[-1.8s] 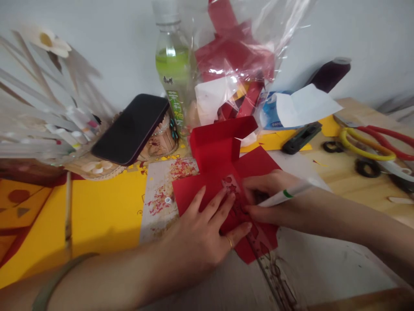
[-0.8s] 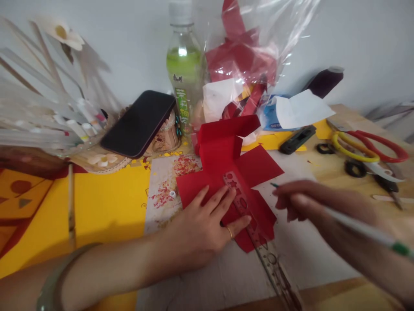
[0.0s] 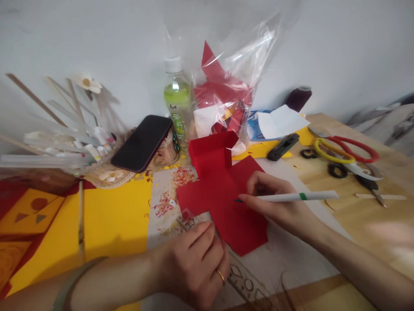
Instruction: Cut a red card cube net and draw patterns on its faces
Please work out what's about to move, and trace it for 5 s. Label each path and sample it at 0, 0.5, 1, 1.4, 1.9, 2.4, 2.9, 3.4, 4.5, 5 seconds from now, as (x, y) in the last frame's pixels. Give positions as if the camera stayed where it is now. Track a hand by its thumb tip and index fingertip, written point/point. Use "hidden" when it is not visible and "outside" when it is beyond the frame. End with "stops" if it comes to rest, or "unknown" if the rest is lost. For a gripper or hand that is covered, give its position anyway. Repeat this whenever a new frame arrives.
white marker with green band: (288, 197) (283, 201) (280, 202) (281, 202) (293, 192) (295, 207) (284, 220) (284, 220) stops
clear stencil ruler: (232, 270) (187, 218) stops
left hand: (223, 265)/(228, 248) (223, 242)/(229, 236) (224, 245)/(227, 238) (223, 245)/(228, 238) (223, 243)/(228, 236) (222, 240)/(230, 229) stops
right hand: (241, 195)/(253, 199) (242, 194)/(256, 202) (240, 194)/(255, 204) (241, 193)/(256, 203) (246, 187)/(263, 199) (244, 204)/(259, 210) (241, 213)/(255, 223) (240, 216)/(255, 226) (238, 214)/(254, 225) (239, 212)/(254, 223)

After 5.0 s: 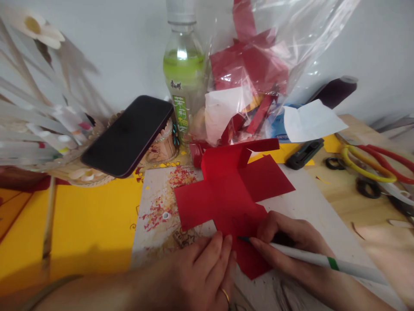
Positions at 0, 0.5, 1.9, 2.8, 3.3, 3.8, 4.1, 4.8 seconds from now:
white marker with green band: (312, 258) (311, 260) (313, 261) (320, 264) (326, 266) (330, 268) (325, 265) (336, 268)
right hand: (250, 236)/(269, 253) (250, 241)/(270, 258) (253, 232)/(272, 249) (257, 230)/(277, 249) (260, 226)/(279, 249) (262, 224)/(282, 248) (260, 226)/(280, 248) (266, 224)/(288, 246)

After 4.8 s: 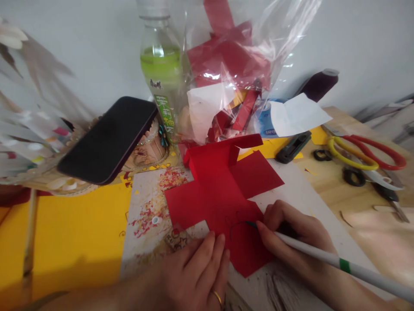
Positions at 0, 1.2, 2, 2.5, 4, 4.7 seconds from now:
white marker with green band: (323, 257) (322, 255) (326, 257) (325, 257) (330, 260) (335, 259)
right hand: (257, 219)/(279, 240) (258, 219)/(278, 239) (259, 220)/(279, 241) (259, 220)/(279, 241) (264, 224)/(286, 242) (267, 228)/(292, 245)

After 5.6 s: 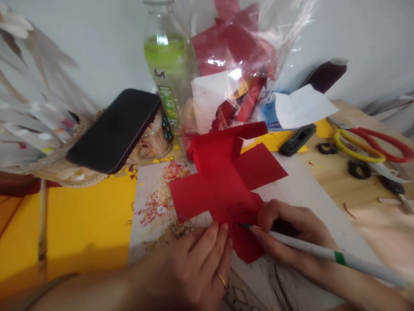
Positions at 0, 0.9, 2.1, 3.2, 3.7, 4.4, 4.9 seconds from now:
white marker with green band: (318, 251) (306, 247) (315, 254) (321, 254) (324, 254) (329, 257) (354, 224)
right hand: (250, 225)/(270, 238) (246, 226)/(266, 240) (247, 230)/(270, 246) (252, 233)/(277, 250) (254, 231)/(279, 249) (259, 231)/(284, 248) (269, 202)/(291, 223)

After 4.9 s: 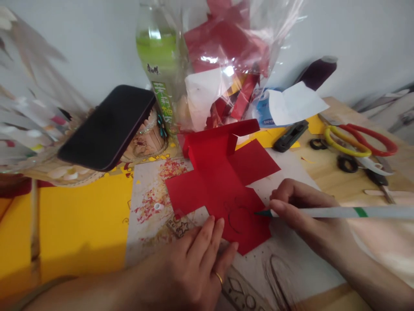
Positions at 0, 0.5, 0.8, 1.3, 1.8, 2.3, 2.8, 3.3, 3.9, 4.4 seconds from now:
red card cube net: (217, 181) (223, 178) (223, 178) (223, 178) (224, 177) (225, 177) (226, 177) (227, 178) (235, 185) (233, 193)
white marker with green band: (340, 213) (328, 240) (321, 246) (327, 246) (332, 247) (335, 246) (338, 244) (347, 231) (339, 212) (332, 220)
left hand: (223, 265)/(236, 240) (224, 263)/(239, 239) (226, 263)/(239, 239) (227, 260)/(237, 239) (228, 265)/(238, 239) (223, 265)/(238, 239) (223, 265)/(238, 239) (225, 267)/(239, 240) (223, 266)/(236, 241) (215, 247)/(226, 232)
right hand: (263, 195)/(284, 215) (261, 223)/(283, 235) (257, 227)/(276, 240) (261, 225)/(283, 238) (264, 223)/(286, 236) (265, 222)/(288, 235) (267, 219)/(292, 233) (271, 213)/(297, 225) (282, 188)/(287, 210) (279, 204)/(286, 218)

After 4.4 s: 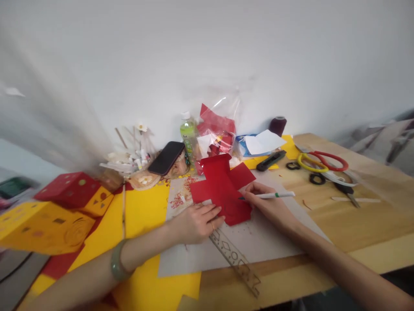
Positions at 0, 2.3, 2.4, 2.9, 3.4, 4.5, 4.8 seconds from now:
white marker with green band: (268, 196) (271, 188) (271, 193) (269, 195) (269, 196) stops
left hand: (214, 223)/(222, 218) (199, 222)/(212, 215) (216, 221)/(222, 215) (218, 221)/(226, 218) stops
right hand: (242, 189)/(249, 199) (238, 190)/(248, 197) (243, 195)/(251, 198) (242, 196)/(252, 200) (240, 195)/(251, 200) (242, 198)/(253, 201) (242, 199)/(253, 203)

